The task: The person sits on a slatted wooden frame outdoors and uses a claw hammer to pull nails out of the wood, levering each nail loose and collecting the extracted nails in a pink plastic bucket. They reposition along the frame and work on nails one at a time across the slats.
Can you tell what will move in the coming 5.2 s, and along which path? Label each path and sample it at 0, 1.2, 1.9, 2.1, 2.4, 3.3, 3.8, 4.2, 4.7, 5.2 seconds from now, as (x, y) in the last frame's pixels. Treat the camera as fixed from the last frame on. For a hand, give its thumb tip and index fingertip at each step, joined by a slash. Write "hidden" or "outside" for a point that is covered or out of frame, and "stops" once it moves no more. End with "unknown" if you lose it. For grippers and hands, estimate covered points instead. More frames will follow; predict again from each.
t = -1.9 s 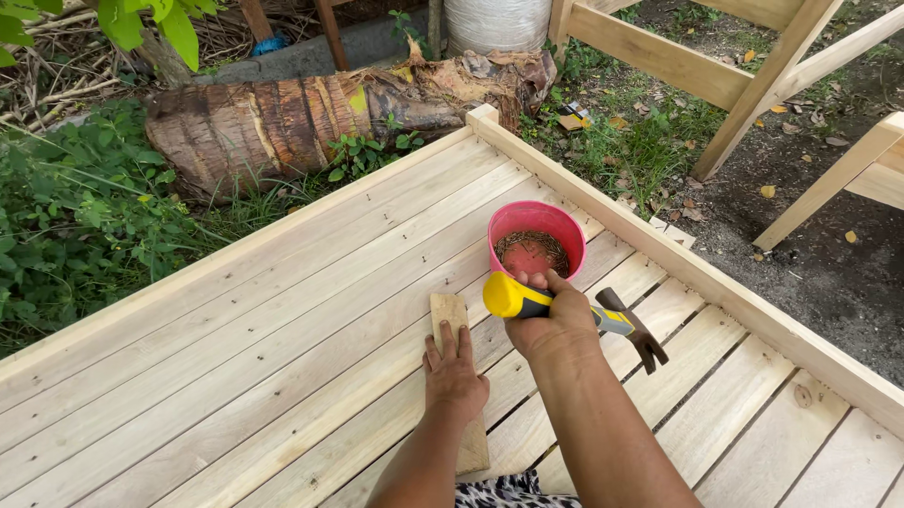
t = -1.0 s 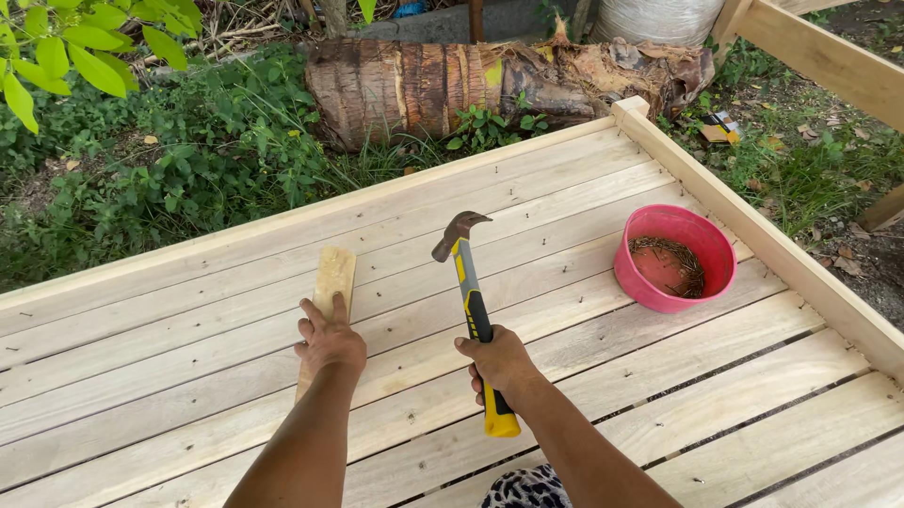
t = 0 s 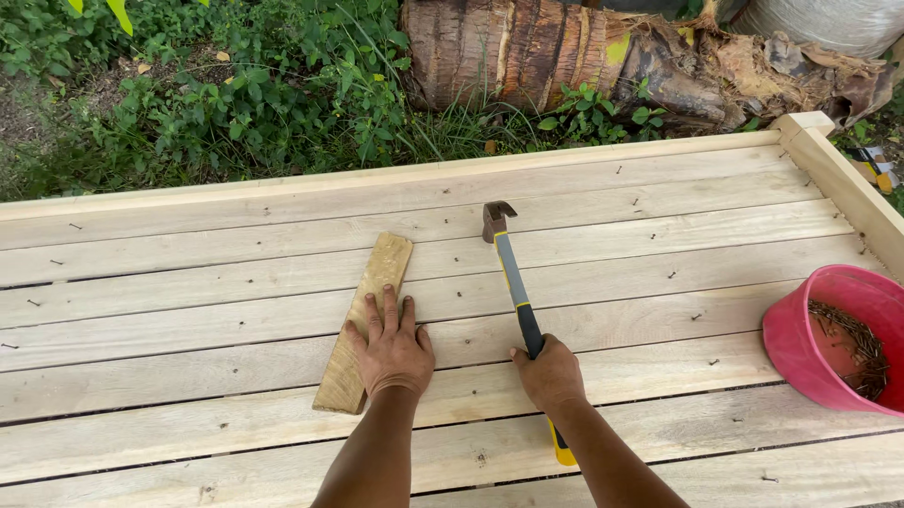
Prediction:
claw hammer with yellow, black and grey handle: (524, 310) (501, 287) (514, 296) (507, 302) (517, 310) (534, 331) (530, 340) (535, 345) (526, 298) (525, 324)
short flat piece of wood: (364, 325) (341, 321) (355, 331) (353, 337) (363, 342) (371, 358) (382, 361) (381, 362) (389, 350) (388, 342)
left hand: (422, 327)/(404, 298) (399, 330)/(382, 299) (412, 343)/(389, 306) (413, 351)/(381, 308) (423, 364)/(389, 321) (428, 362)/(407, 318) (410, 347)/(391, 311) (410, 348)/(391, 314) (415, 339)/(397, 307) (415, 331)/(396, 299)
right hand: (511, 351)/(531, 361) (497, 331)/(520, 336) (500, 315)/(522, 323) (493, 314)/(513, 325) (503, 324)/(519, 329) (518, 339)/(531, 351) (516, 345)/(527, 360) (514, 351)/(531, 363) (497, 308)/(520, 327) (501, 334)/(520, 353)

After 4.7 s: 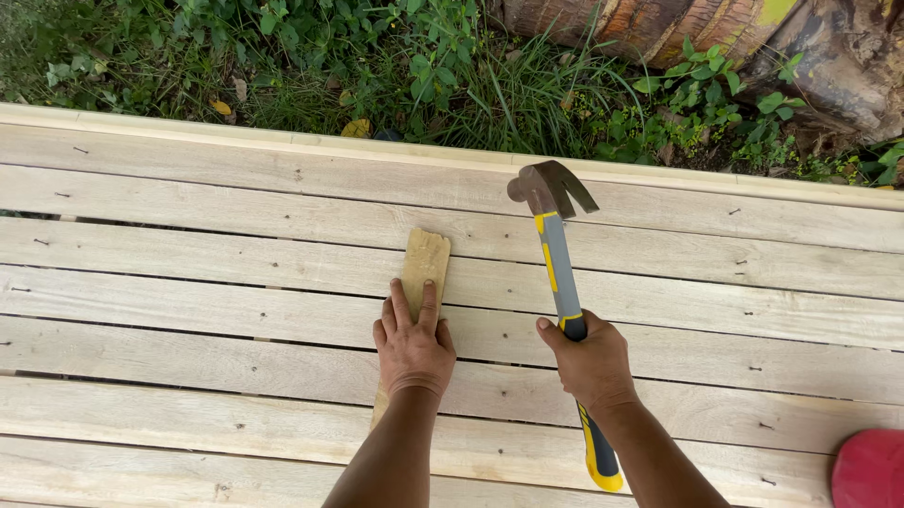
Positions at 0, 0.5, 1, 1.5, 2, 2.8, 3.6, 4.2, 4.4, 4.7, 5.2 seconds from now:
claw hammer with yellow, black and grey handle: (571, 317) (558, 331) (556, 325) (563, 316) (573, 315) (571, 317) (571, 306) (578, 310) (574, 332) stops
short flat piece of wood: (411, 327) (412, 321) (412, 324) (411, 322) (412, 317) (443, 285) stops
left hand: (440, 321)/(427, 282) (442, 316)/(427, 276) (457, 335)/(432, 281) (461, 329)/(434, 277) (462, 325)/(436, 275) (472, 299)/(470, 247) (488, 320)/(467, 247) (484, 321)/(468, 246) (475, 325)/(466, 250) (468, 328)/(452, 274) (471, 349)/(457, 265)
right hand: (535, 321)/(555, 346) (530, 336)/(545, 358) (530, 328)/(552, 350) (539, 318)/(563, 335) (550, 316)/(575, 335) (555, 321)/(575, 342) (543, 307)/(570, 331) (551, 314)/(575, 340) (548, 329)/(569, 353) (552, 332)/(573, 353) (550, 329)/(569, 360)

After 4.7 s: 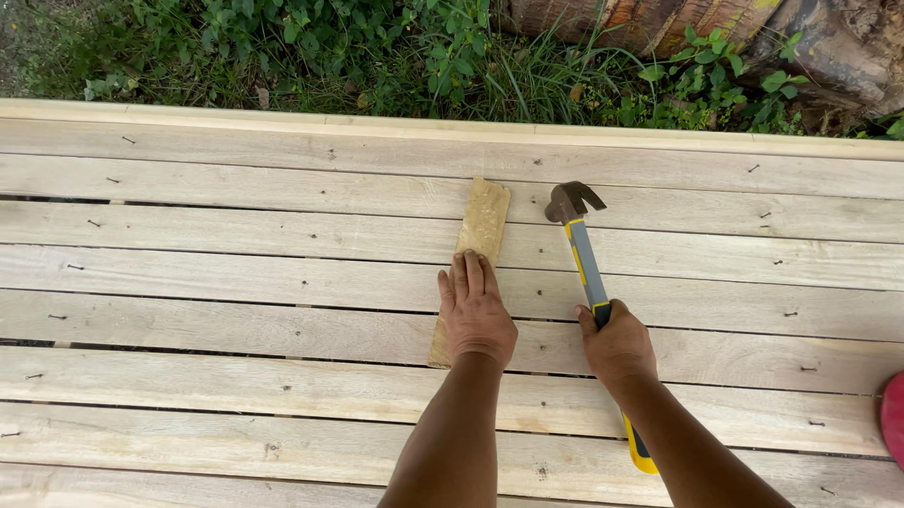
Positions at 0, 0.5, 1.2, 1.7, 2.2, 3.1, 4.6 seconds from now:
claw hammer with yellow, black and grey handle: (600, 308) (605, 300) (608, 307) (604, 320) (603, 324) (594, 338) (602, 338)
left hand: (493, 310)/(475, 257) (499, 328)/(480, 246) (483, 325)/(471, 243) (485, 326)/(471, 244) (485, 329)/(469, 247) (481, 355)/(469, 277) (475, 349)/(471, 275)
right hand: (578, 309)/(600, 330) (577, 301)/(598, 333) (575, 318)/(596, 342) (576, 325)/(599, 350) (575, 323)/(599, 352) (563, 341)/(588, 363) (574, 349)/(599, 367)

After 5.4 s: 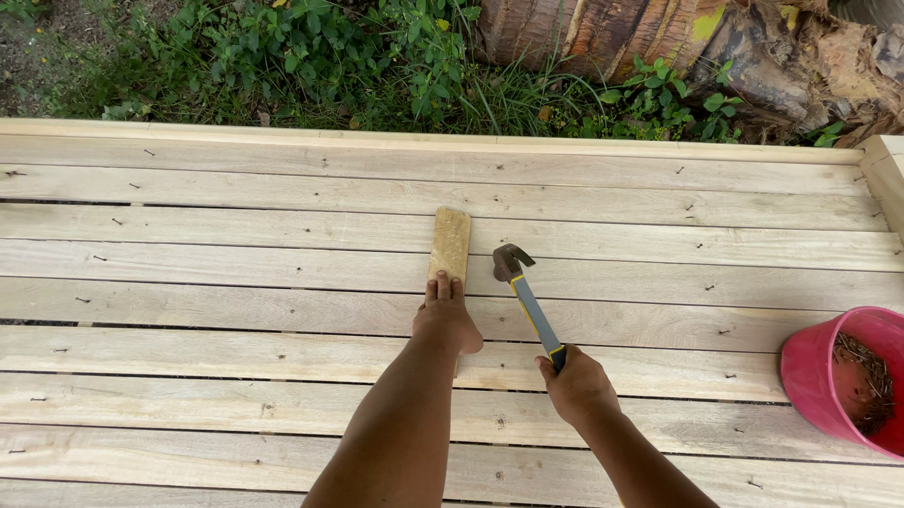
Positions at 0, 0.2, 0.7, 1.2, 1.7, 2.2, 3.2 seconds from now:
claw hammer with yellow, black and grey handle: (557, 353) (555, 357) (565, 373) (581, 404) (556, 395) (566, 394) (565, 391)
left hand: (457, 339)/(452, 277) (469, 343)/(459, 305) (474, 361)/(465, 332) (478, 337)/(470, 296) (481, 337)/(467, 296) (491, 331)/(481, 284) (527, 396)/(498, 334)
right hand: (537, 360)/(557, 374) (534, 360)/(555, 375) (540, 378)/(564, 403) (555, 407)/(580, 429) (531, 399)/(559, 419) (543, 397)/(567, 420) (547, 397)/(565, 414)

